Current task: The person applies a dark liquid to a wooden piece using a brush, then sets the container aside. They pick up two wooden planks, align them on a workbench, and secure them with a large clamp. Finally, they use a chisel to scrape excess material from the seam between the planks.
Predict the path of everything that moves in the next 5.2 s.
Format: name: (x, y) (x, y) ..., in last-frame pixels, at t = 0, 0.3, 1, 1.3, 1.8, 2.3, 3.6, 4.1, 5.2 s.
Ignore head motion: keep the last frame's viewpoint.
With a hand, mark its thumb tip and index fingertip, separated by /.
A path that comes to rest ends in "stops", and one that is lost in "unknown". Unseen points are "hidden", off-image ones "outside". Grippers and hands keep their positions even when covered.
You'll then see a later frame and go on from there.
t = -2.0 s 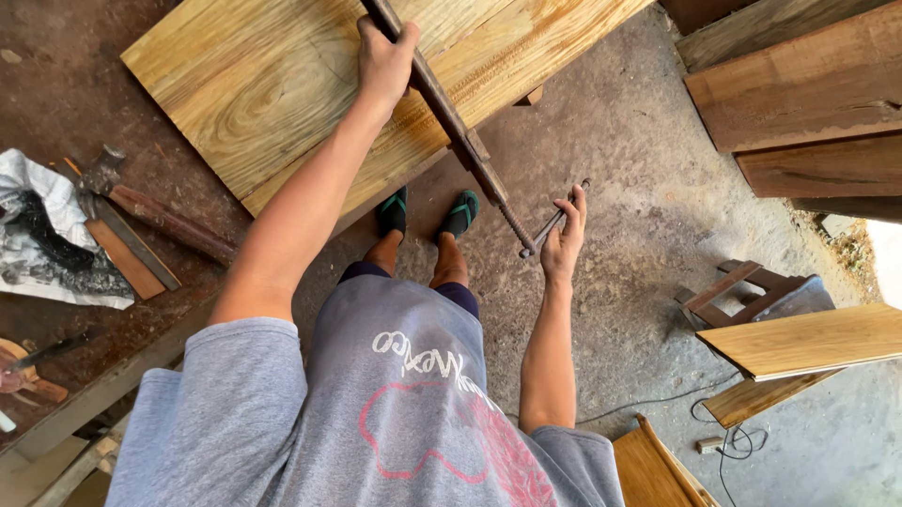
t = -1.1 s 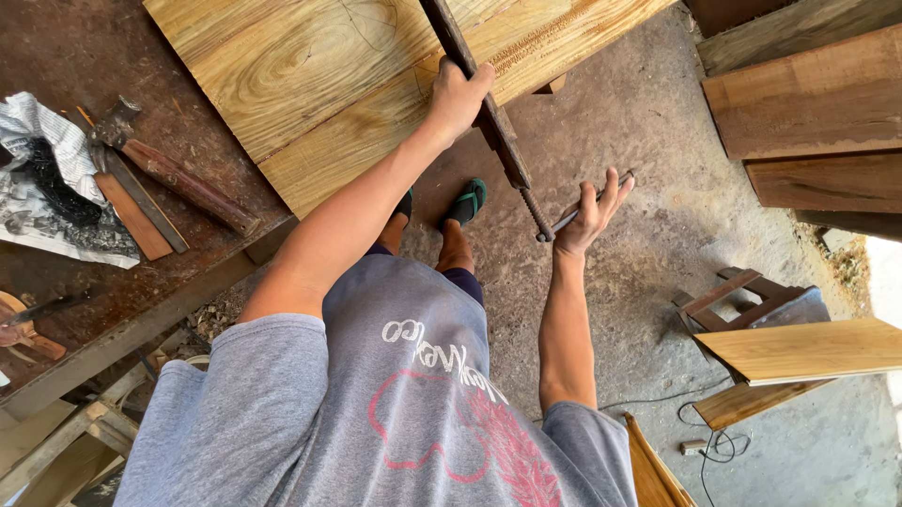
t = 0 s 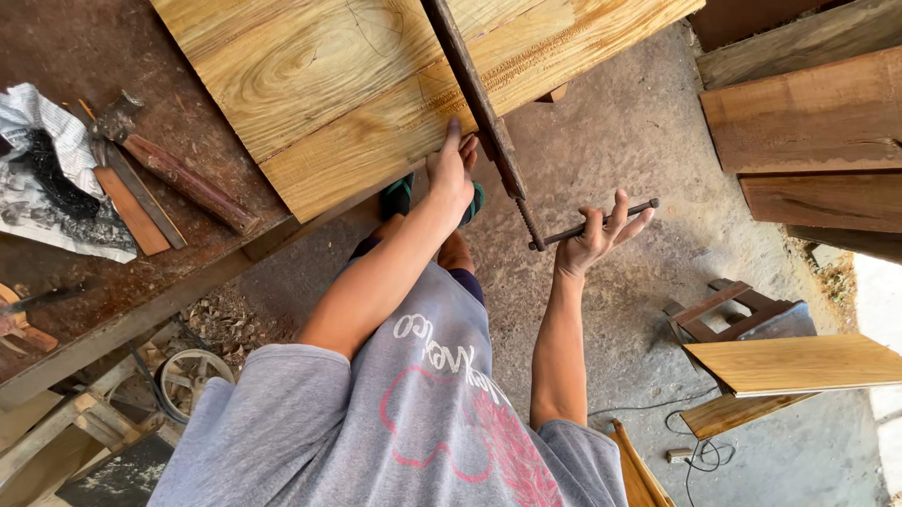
long metal bar clamp: (482, 110) (483, 111) (484, 118) (489, 121) (491, 123) (494, 122) (547, 85) (538, 80) (545, 72)
left hand: (455, 120)/(460, 128) (457, 118)/(462, 130) (460, 128)/(464, 137) (465, 129)/(467, 139) (466, 130)/(470, 137) (476, 136)/(480, 147) (574, 102)/(536, 56) (570, 106)/(531, 61) (573, 96)/(539, 64)
right hand: (587, 203)/(578, 214) (583, 202)/(579, 213) (586, 208)/(578, 208) (568, 205)/(570, 197) (559, 203)/(554, 202) (547, 212)/(550, 204) (572, 232)/(548, 215) (577, 234)/(552, 216) (585, 231)/(554, 215)

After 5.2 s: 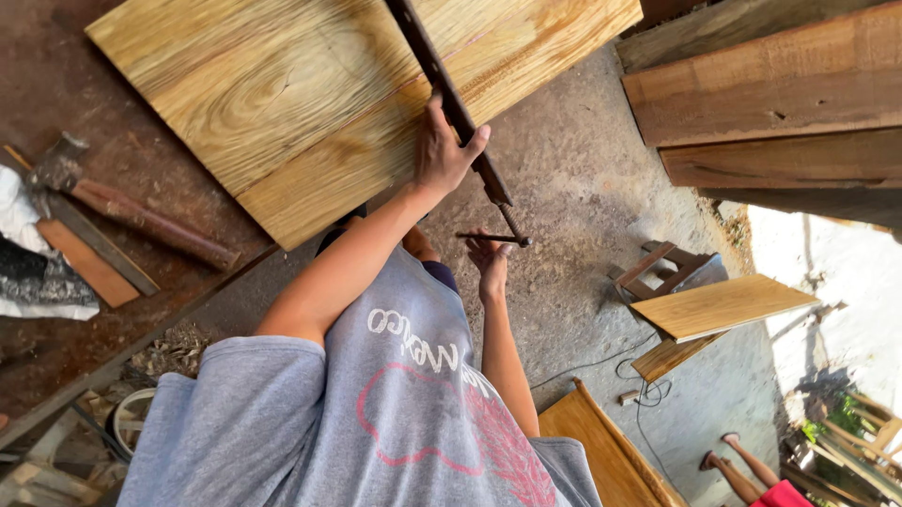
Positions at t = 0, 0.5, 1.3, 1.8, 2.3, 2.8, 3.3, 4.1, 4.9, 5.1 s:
long metal bar clamp: (454, 110) (420, 104) (420, 104) outside outside outside outside outside outside outside
thin steel knife: outside outside outside outside outside outside outside outside outside (39, 292)
left hand: (482, 136)/(447, 103) (290, 208)/(287, 200) (208, 331)/(209, 332) (205, 225)/(195, 211) (315, 5)/outside outside/(303, 4) (317, 1)/(305, 6) (317, 4)/(313, 20) (118, 361)/(138, 362) (89, 334)/(106, 328)
right hand: (510, 247)/(480, 231) (478, 228)/(468, 225) (397, 184)/(403, 179) (354, 98)/(335, 101) (355, 141)/(337, 135) (362, 143)/(342, 134) (366, 140)/(346, 135) (365, 136)/(337, 131) outside outside

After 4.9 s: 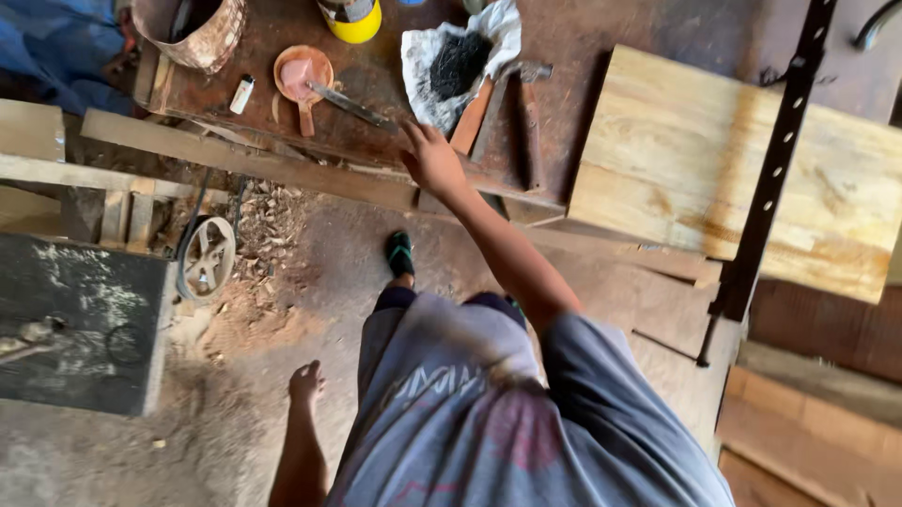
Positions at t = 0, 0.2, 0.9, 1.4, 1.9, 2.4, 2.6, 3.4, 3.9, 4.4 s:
thin steel knife: (359, 110) (465, 141) (754, 227) (779, 224) (755, 225) (741, 209) (749, 197) (733, 185) (723, 182) (738, 188)
left hand: (325, 344)/(324, 351) (343, 316)/(344, 315) (384, 249)/(373, 246) (407, 251)/(399, 249) (445, 254)/(426, 263) (632, 156)/(648, 130) (617, 147)/(639, 124) (621, 139)/(637, 130) stops
right hand: (406, 162)/(407, 136) (415, 137)/(410, 116) (706, 247)/(722, 235) (723, 250)/(739, 232) (706, 253)/(717, 241) (696, 241)/(705, 225) (691, 235)/(701, 221) (685, 221)/(691, 207) (676, 220)/(681, 205) (688, 223)/(695, 208)

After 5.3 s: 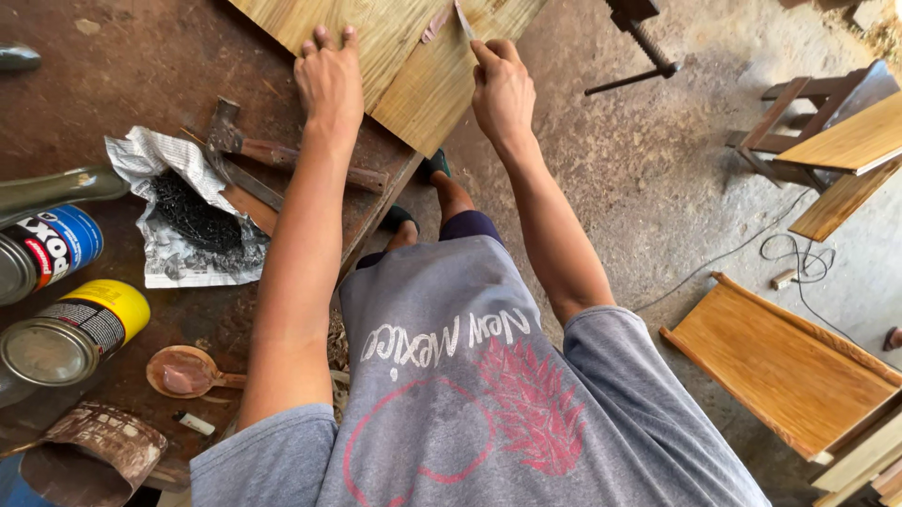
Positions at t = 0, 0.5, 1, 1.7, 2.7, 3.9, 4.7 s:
thin steel knife: (467, 30) (438, 76) (443, 57) (475, 10) (451, 17) outside (455, 20)
left hand: (340, 44)/(347, 17) (335, 46)/(343, 15) (337, 46)/(349, 14) (329, 44)/(330, 18) (324, 32)/(322, 10) (320, 41)/(325, 12) (320, 39)/(323, 18)
right hand: (480, 70)/(472, 45) (452, 103)/(443, 90) (459, 92)/(451, 69) (489, 43)/(481, 18) (467, 57)/(458, 32) (464, 37)/(462, 10) (475, 48)/(466, 31)

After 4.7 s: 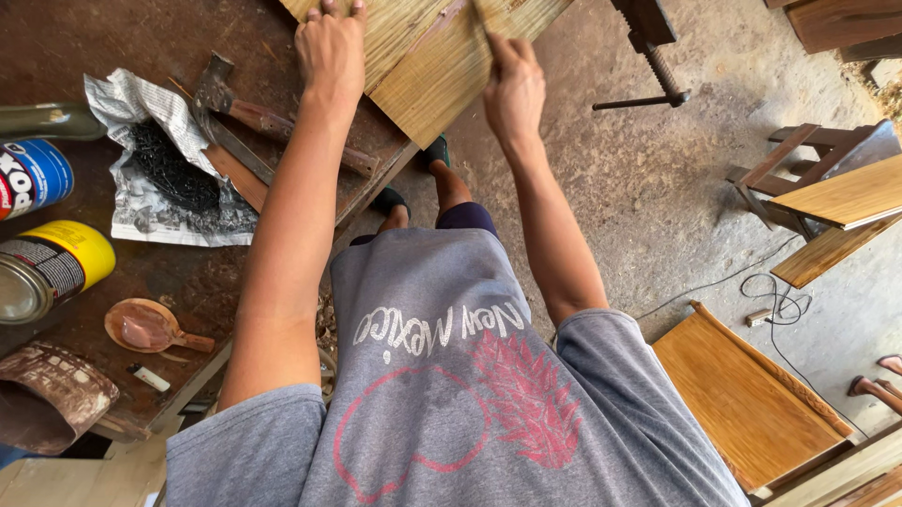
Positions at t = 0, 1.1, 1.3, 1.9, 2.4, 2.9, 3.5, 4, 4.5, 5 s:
thin steel knife: (485, 21) outside (504, 3) (456, 26) (474, 38) (438, 75) (429, 66) (436, 67) (397, 73) (395, 82)
left hand: (343, 19)/outside (356, 12)/outside (356, 13)/(339, 8) (349, 6)/(326, 18) (346, 20)/(344, 14) (340, 7)/(348, 26) (344, 39)/(342, 36) (342, 167)/(334, 143) (360, 180)/(348, 149) (364, 174)/(348, 141)
right hand: (500, 52)/(494, 34) (525, 16)/outside (535, 6)/outside (483, 59)/(472, 42) (494, 64)/(486, 48) (459, 96)/(452, 77) (451, 89)/(442, 70) (452, 92)/(448, 74) (407, 101)/(404, 77) (410, 111)/(402, 89)

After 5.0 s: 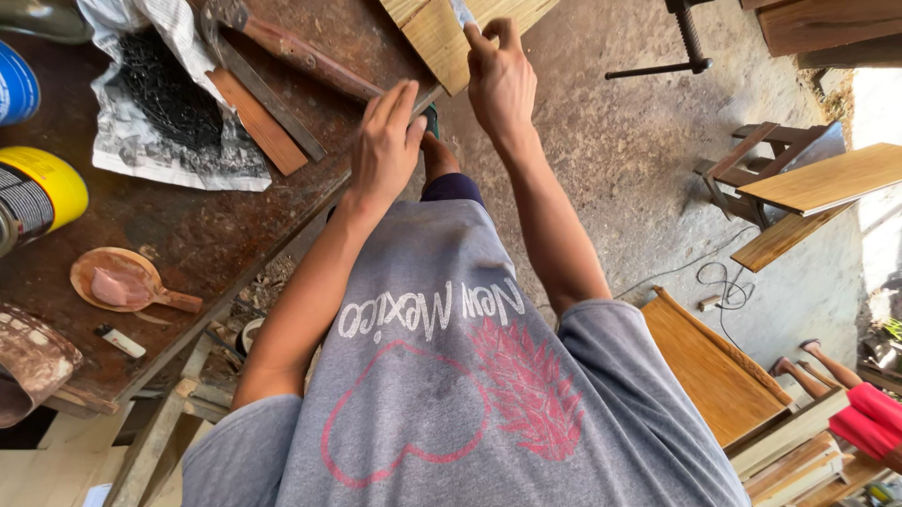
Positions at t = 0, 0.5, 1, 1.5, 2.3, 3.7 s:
thin steel knife: (464, 18) (449, 14) (452, 19) (435, 26) outside outside
left hand: (423, 124)/(409, 84) (435, 108)/(424, 58) (420, 101)/(422, 61) (419, 105)/(420, 64) (428, 104)/(423, 62) (536, 48)/(513, 15)
right hand: (477, 54)/(471, 27) (477, 49)/(462, 28) (477, 55)/(465, 33) (444, 71)/(438, 45) (515, 16)/outside outside

